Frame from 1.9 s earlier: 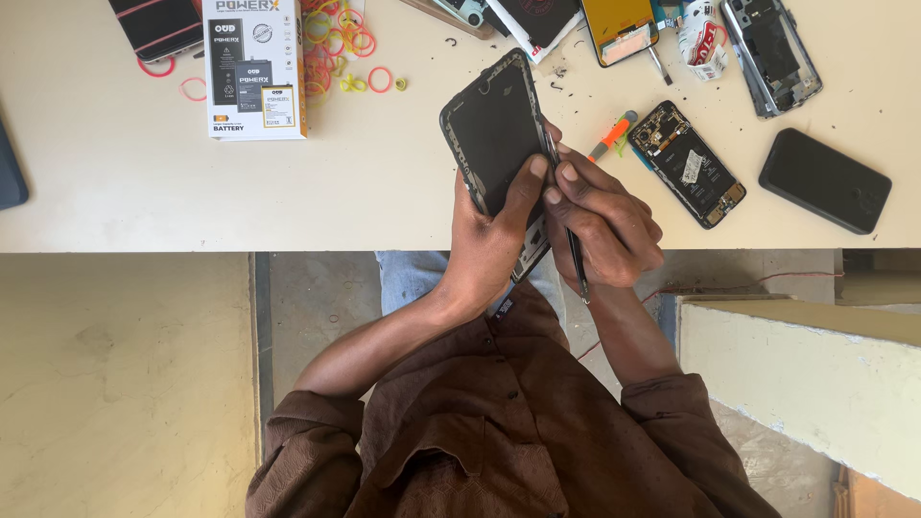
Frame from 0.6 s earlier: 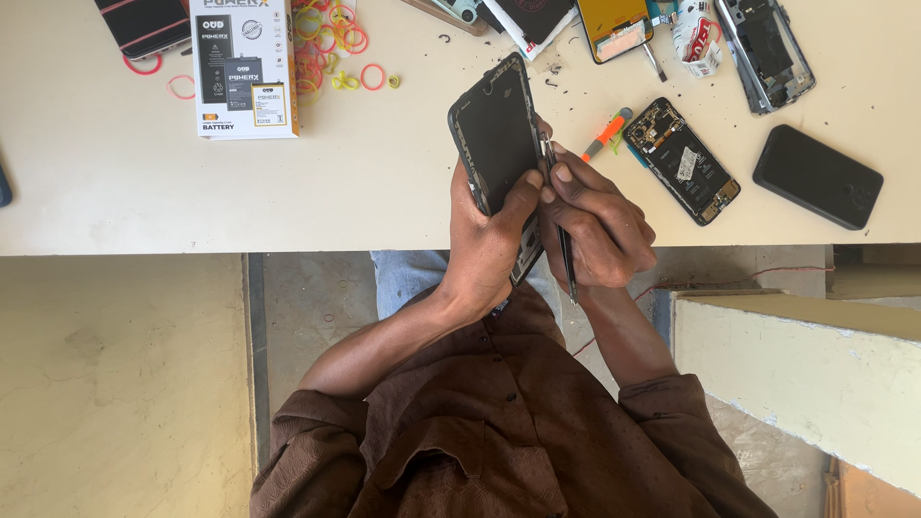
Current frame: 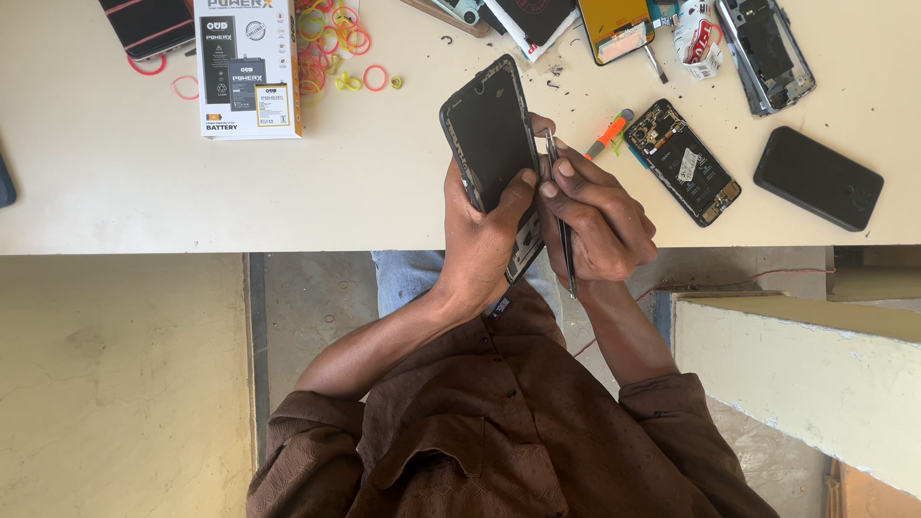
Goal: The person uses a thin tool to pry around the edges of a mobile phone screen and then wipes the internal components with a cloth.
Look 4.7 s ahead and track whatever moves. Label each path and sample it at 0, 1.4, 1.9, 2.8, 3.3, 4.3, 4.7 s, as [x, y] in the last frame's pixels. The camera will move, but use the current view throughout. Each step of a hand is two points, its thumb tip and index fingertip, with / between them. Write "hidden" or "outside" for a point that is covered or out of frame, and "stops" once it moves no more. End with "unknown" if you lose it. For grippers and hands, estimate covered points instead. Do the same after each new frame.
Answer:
black phone frame without screen: [495, 155] [467, 145] [472, 154] [486, 159] [485, 160] [492, 152] [492, 153]
black metal tweezers: [563, 216] [609, 218] [574, 224] [553, 232] [552, 233] [556, 227] [554, 225]
left hand: [530, 181]/[536, 134] [510, 137]/[514, 115] [519, 155]/[519, 131] [533, 153]/[533, 147] [531, 155]/[537, 149] [527, 162]/[521, 132] [525, 165]/[515, 131]
right hand: [548, 175]/[548, 186] [569, 176]/[591, 178] [541, 182]/[559, 189] [534, 178]/[540, 203] [529, 179]/[535, 196] [537, 169]/[542, 192] [536, 173]/[538, 187]

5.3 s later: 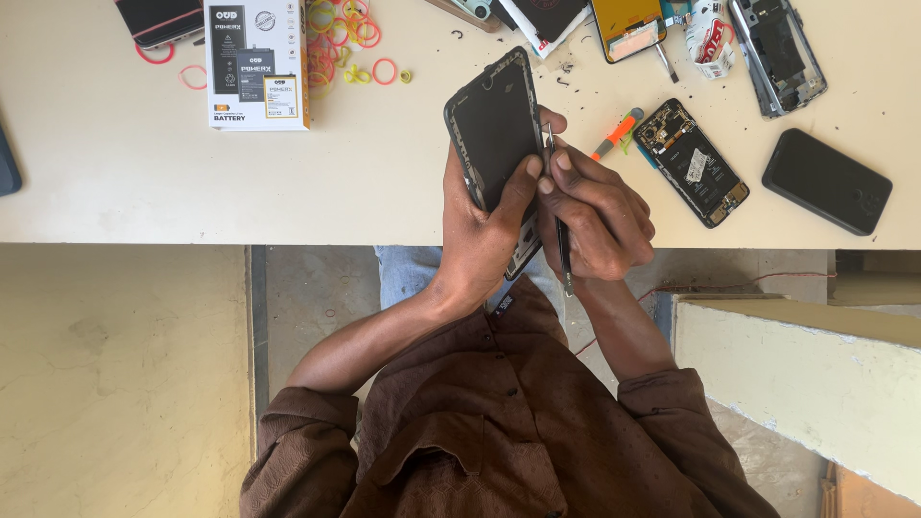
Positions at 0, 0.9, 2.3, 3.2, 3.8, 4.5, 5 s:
black metal tweezers: [560, 216] [606, 206] [590, 227] [577, 230] [575, 227] [587, 218] [582, 216]
left hand: [536, 164]/[528, 125] [539, 173]/[526, 142] [536, 176]/[536, 141] [537, 156]/[533, 132] [539, 158]/[535, 125] [546, 168]/[540, 124] [539, 187]/[532, 117]
right hand: [544, 170]/[547, 180] [552, 148]/[552, 140] [559, 201]/[575, 201] [549, 172]/[548, 180] [553, 169]/[555, 179] [557, 174]/[564, 184] [553, 176]/[560, 186]

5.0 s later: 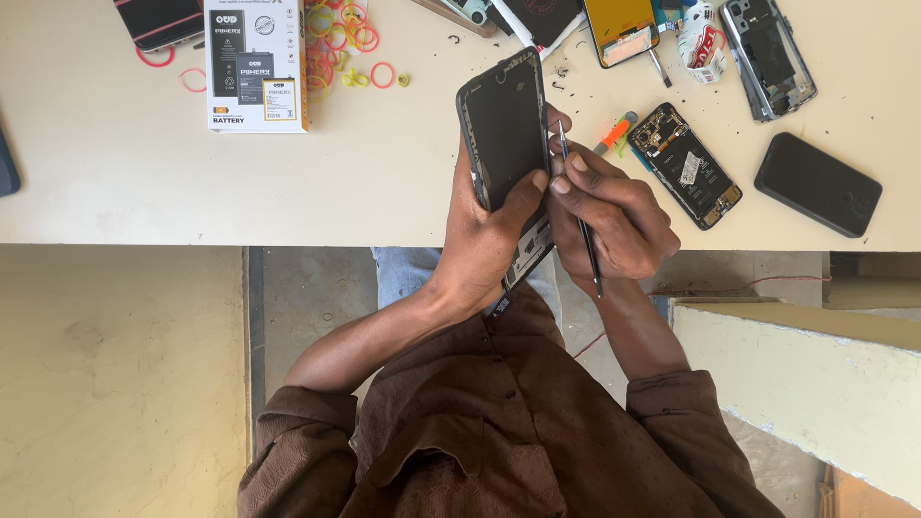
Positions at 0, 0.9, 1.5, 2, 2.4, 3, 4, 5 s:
black phone frame without screen: [508, 155] [503, 165] [480, 151] [489, 152] [495, 155] [493, 161] [500, 165] [507, 173]
black metal tweezers: [581, 213] [638, 200] [611, 223] [601, 216] [590, 222] [558, 223] [592, 221] [602, 224]
left hand: [539, 184]/[531, 115] [539, 184]/[542, 133] [532, 158]/[526, 131] [528, 153]/[523, 118] [535, 161]/[517, 116] [419, 145]/[499, 92] [413, 129]/[531, 123] [424, 154]/[529, 127]
right hand: [552, 173]/[560, 183] [596, 145]/[619, 146] [562, 187]/[584, 195] [563, 180]/[588, 182] [551, 176]/[570, 190] [531, 172]/[539, 188] [544, 166]/[567, 182] [566, 183]/[593, 192]

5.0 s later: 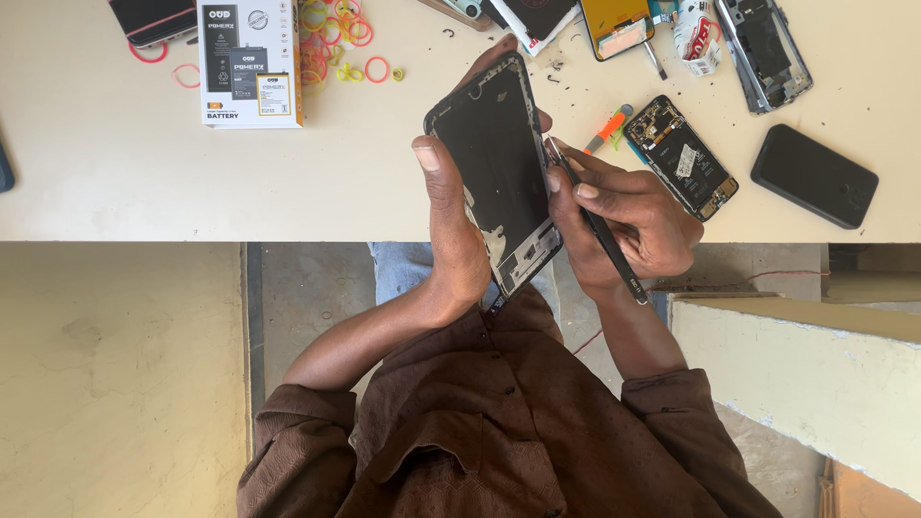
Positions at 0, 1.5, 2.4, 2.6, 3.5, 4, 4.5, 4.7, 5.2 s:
black phone frame without screen: [499, 170] [501, 176] [513, 165] [516, 163] [525, 151] [526, 152] stops
black metal tweezers: [596, 220] [591, 218] [583, 214] [585, 211] [592, 204] stops
left hand: [415, 152]/[521, 124] [430, 153]/[511, 76] [464, 134]/[525, 84] [466, 132]/[533, 85] [476, 112]/[555, 105] [483, 116]/[539, 73] [482, 117]/[538, 69] [484, 124]/[540, 72] [480, 128]/[540, 66]
right hand: [559, 179]/[586, 188] [550, 161]/[571, 176] [550, 164]/[560, 178] [554, 158]/[562, 171] [563, 148]/[573, 163] [561, 146]/[575, 167] [564, 144]/[577, 164] [570, 147]/[580, 165] [571, 147]/[585, 166]

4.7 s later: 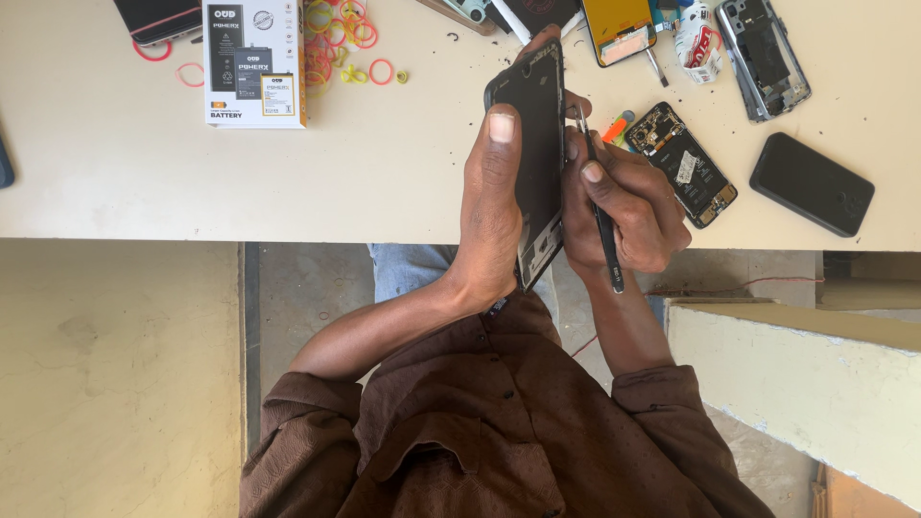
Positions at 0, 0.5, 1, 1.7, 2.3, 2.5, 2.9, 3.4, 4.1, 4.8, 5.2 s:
black phone frame without screen: [537, 155] [535, 157] [532, 159] [528, 168] [519, 172] [516, 173] [507, 158] [513, 153] [509, 171] stops
black metal tweezers: [600, 203] [601, 203] [602, 200] [604, 201] [624, 199] [659, 203] [661, 188] [662, 211] [611, 216] [605, 220] [601, 224]
left hand: [494, 120]/[548, 71] [491, 123]/[549, 66] [488, 116]/[565, 75] [514, 134]/[560, 81] [494, 112]/[572, 74] [467, 96]/[571, 73] [559, 144]/[552, 106] [560, 138]/[531, 60] [544, 155]/[546, 124] [553, 162]/[549, 121] [548, 165]/[534, 107]
right hand: [576, 146]/[587, 164] [578, 146]/[591, 165] [577, 147]/[591, 162] [584, 153]/[594, 165] [607, 147]/[623, 157] [642, 143]/[667, 160] [614, 139]/[644, 150] [638, 160]/[665, 178] [573, 173]/[598, 180] [570, 184]/[590, 196] [568, 180]/[584, 191]

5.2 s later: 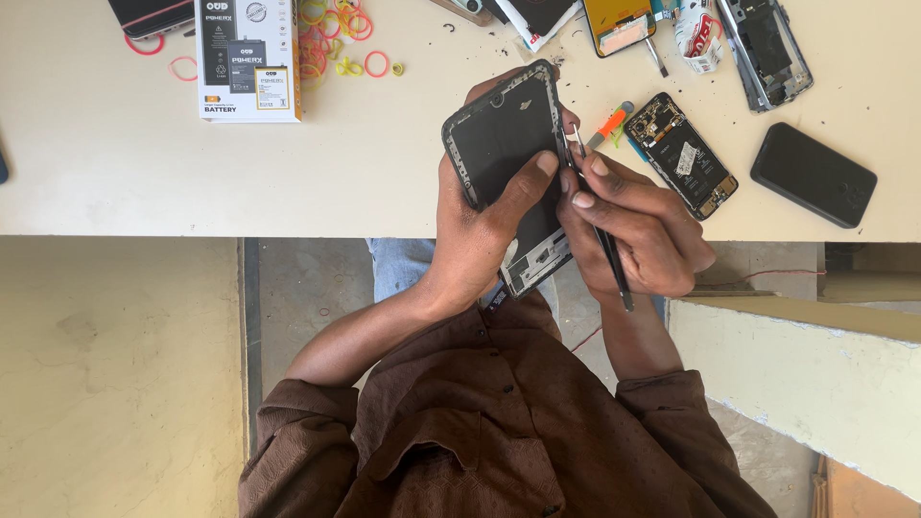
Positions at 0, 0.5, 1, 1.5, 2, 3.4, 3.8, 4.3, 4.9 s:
black phone frame without screen: [512, 168] [518, 162] [519, 160] [520, 158] [524, 155] [524, 151] [522, 151] [523, 161] [523, 161]
black metal tweezers: [602, 222] [583, 227] [570, 226] [580, 221] [583, 219] [577, 202] [579, 199] [582, 211] [581, 209]
right hand: [568, 176]/[583, 188] [554, 167]/[562, 189] [548, 173]/[554, 185] [549, 161]/[563, 181] [558, 159]/[559, 178] stops

